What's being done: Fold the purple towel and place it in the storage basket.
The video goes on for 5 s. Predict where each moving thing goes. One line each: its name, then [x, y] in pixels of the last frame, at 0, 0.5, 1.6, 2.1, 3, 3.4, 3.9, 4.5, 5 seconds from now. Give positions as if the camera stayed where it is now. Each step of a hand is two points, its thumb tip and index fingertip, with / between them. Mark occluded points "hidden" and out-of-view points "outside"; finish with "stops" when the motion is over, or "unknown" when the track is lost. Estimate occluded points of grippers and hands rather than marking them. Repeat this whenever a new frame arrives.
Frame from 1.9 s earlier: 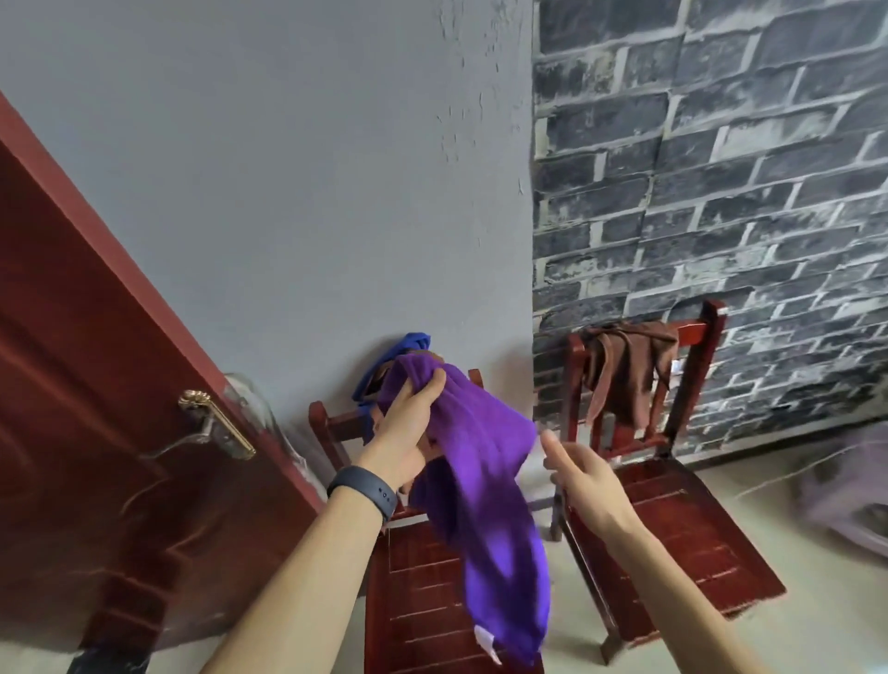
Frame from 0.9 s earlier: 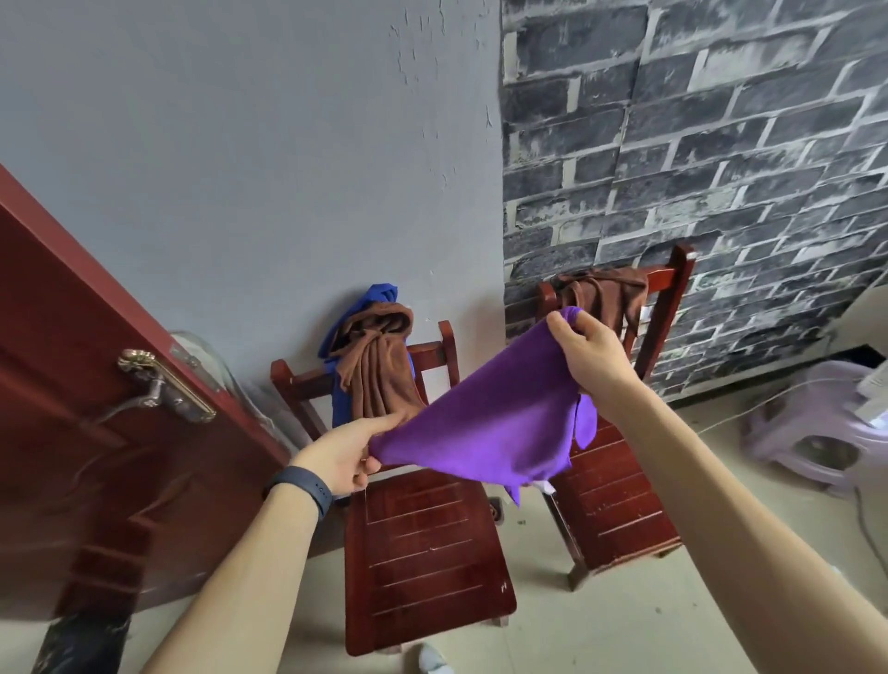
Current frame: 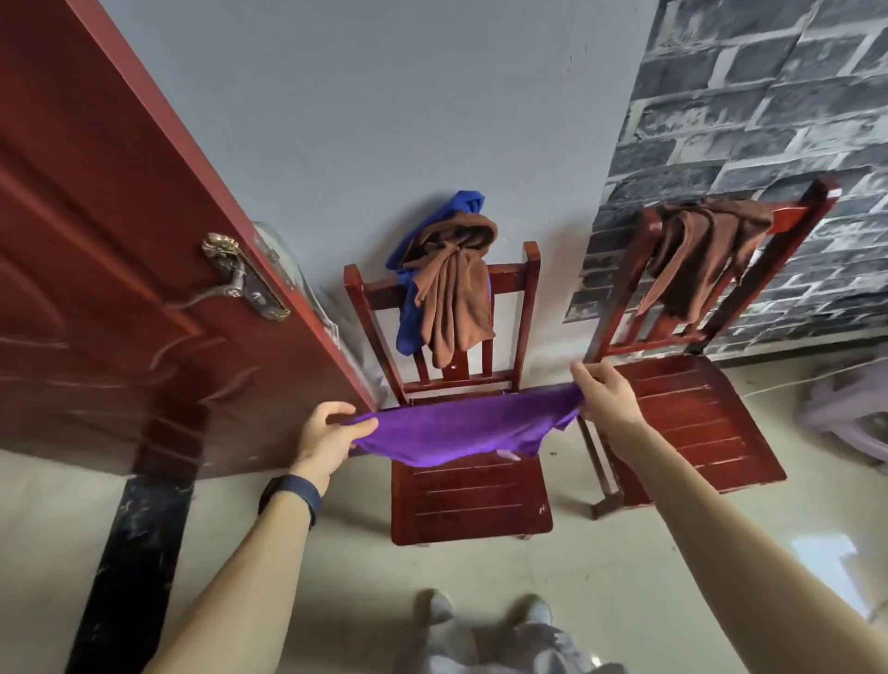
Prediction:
purple towel: [465, 427] [454, 518] [441, 438] [452, 497] [457, 457] [459, 460] stops
left hand: [377, 427]/[359, 417] [360, 526]/[360, 509] [345, 472]/[343, 459] [363, 469]/[363, 466] [399, 460]/[388, 449] [401, 518]/[394, 521] [389, 521]/[387, 525] [397, 531]/[393, 537] [394, 531]/[391, 537]
right hand: [571, 367]/[571, 374] [565, 501]/[555, 499] [545, 454]/[540, 433] [546, 458]/[538, 448] [517, 460]/[526, 441] [527, 512]/[534, 518] [531, 527]/[532, 534] [518, 538]/[522, 541] [518, 539]/[521, 545]

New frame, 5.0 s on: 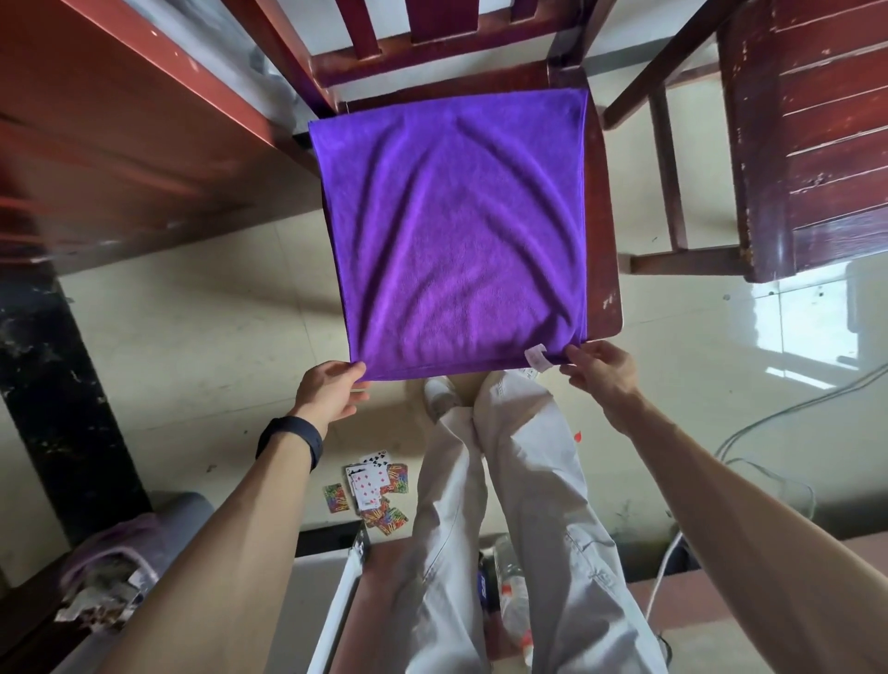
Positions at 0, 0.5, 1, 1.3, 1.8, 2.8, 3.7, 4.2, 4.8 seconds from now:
purple towel: [458, 236] [468, 246] [485, 295] [565, 393] [620, 251] [472, 176] [465, 267] [462, 253] [463, 254]
left hand: [364, 361]/[360, 367] [323, 354]/[321, 359] [235, 334]/[251, 315] [67, 318]/[86, 270] unknown
right hand: [567, 348]/[573, 356] [632, 346]/[633, 348] [780, 333]/[791, 301] outside outside [730, 261]/[723, 238] [597, 213]/[598, 216] [586, 171]/[587, 172] [588, 173]/[592, 164]

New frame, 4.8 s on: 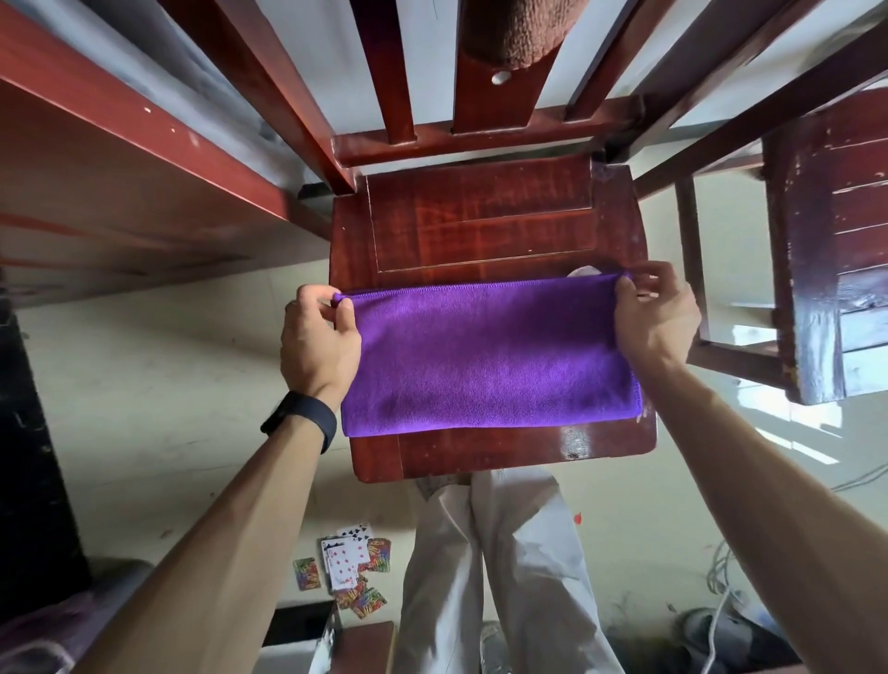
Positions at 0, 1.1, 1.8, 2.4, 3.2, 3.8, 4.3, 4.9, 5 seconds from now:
purple towel: [486, 356] [536, 308] [528, 359] [556, 405] [533, 367] [525, 361] [528, 366] [598, 398] [691, 428]
left hand: [343, 301]/[331, 292] [542, 275]/[590, 242] [452, 476]/[427, 471] [498, 423]/[476, 446] [473, 289]/[460, 302] [506, 367]/[494, 311] [473, 342]/[459, 332] [529, 360]/[535, 337] [605, 377]/[603, 334]
right hand: [631, 279]/[634, 268] [562, 438]/[583, 419] [578, 490]/[594, 483] [635, 464]/[643, 466] [620, 313]/[614, 332] [556, 360]/[587, 318] [580, 373]/[601, 365] [686, 416]/[666, 391] [807, 456]/[790, 394]

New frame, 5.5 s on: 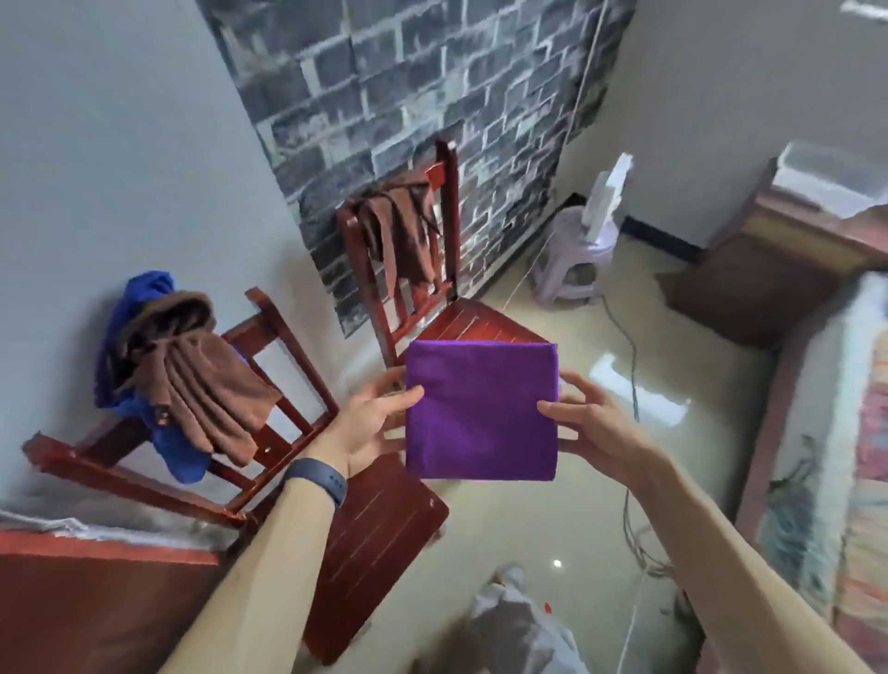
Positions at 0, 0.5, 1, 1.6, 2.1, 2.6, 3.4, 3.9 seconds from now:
purple towel: [481, 411] [832, 251] outside outside [872, 147] [828, 162] [814, 178] [812, 181]
left hand: [425, 394]/[421, 373] [777, 200]/[765, 192] outside [873, 86]/[865, 90] [849, 126]/[849, 132] [813, 147]/[799, 150] [811, 174]/[805, 168] [810, 175]/[805, 169]
right hand: [537, 414]/[536, 384] outside outside outside outside [854, 167]/[855, 165] [826, 180]/[827, 179] [821, 182]/[822, 180]

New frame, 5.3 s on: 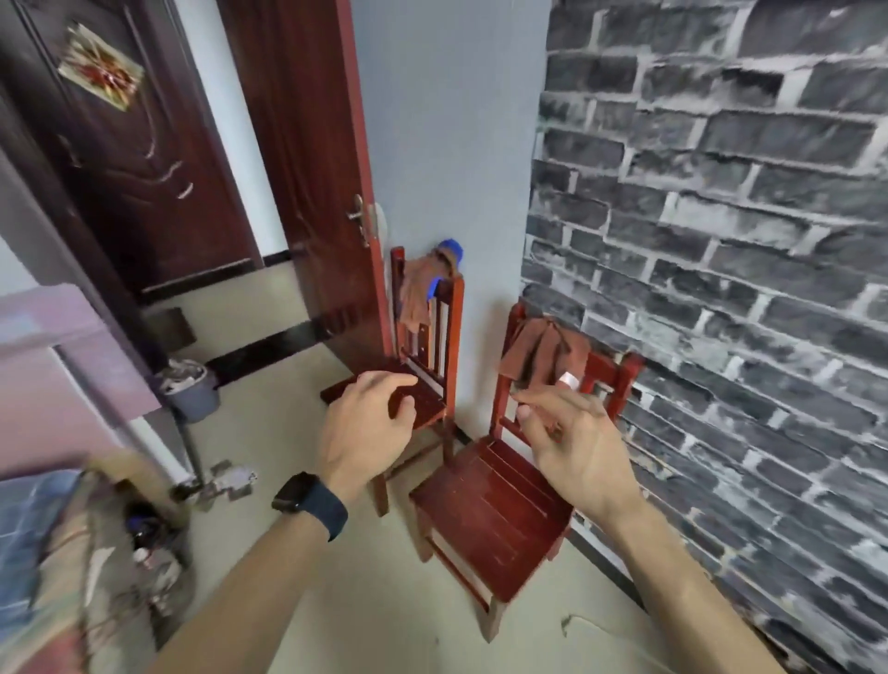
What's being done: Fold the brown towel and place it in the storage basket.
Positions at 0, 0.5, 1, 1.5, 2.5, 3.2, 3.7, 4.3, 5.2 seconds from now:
brown towel: [422, 285] [422, 285] [422, 285] [436, 281] [363, 207] [340, 295] [345, 268] [374, 311] [367, 306]
left hand: [408, 399]/[413, 381] [352, 272]/[356, 261] [390, 249]/[394, 242] [431, 258]/[441, 253] [374, 153]/[378, 150] [337, 245]/[332, 247] [350, 207]/[352, 195] [344, 295]/[347, 299] [365, 274]/[365, 281]
right hand: [528, 408]/[515, 399] [431, 272]/[425, 268] [430, 269]/[436, 260] [434, 301]/[453, 277] [375, 208]/[397, 201] [369, 266]/[370, 266] [347, 246]/[346, 252] [374, 274]/[390, 265] [387, 256]/[395, 242]

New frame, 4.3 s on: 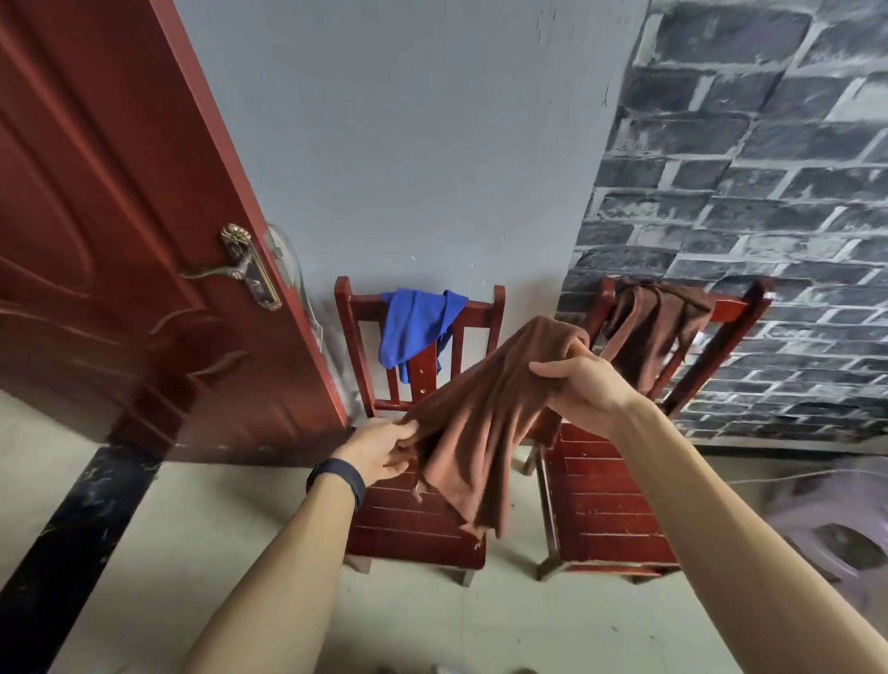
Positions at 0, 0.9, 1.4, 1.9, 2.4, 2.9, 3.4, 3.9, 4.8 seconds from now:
brown towel: [493, 417] [501, 422] [461, 371] [412, 370] [436, 359] [539, 423] [468, 446] [394, 504] [422, 466]
left hand: [419, 427]/[420, 428] [436, 371]/[449, 383] [371, 292]/[376, 274] [314, 262]/[313, 231] [302, 292]/[303, 261] [446, 454]/[428, 418] [414, 459]/[393, 469] [310, 477]/[309, 471] [367, 419]/[362, 420]
right hand: [529, 373]/[524, 340] [554, 333]/[551, 301] [566, 359]/[569, 375] [548, 331]/[550, 323] [573, 320]/[568, 307] [519, 333]/[505, 316] [578, 376]/[569, 359] [515, 509]/[515, 501] [490, 428]/[492, 428]

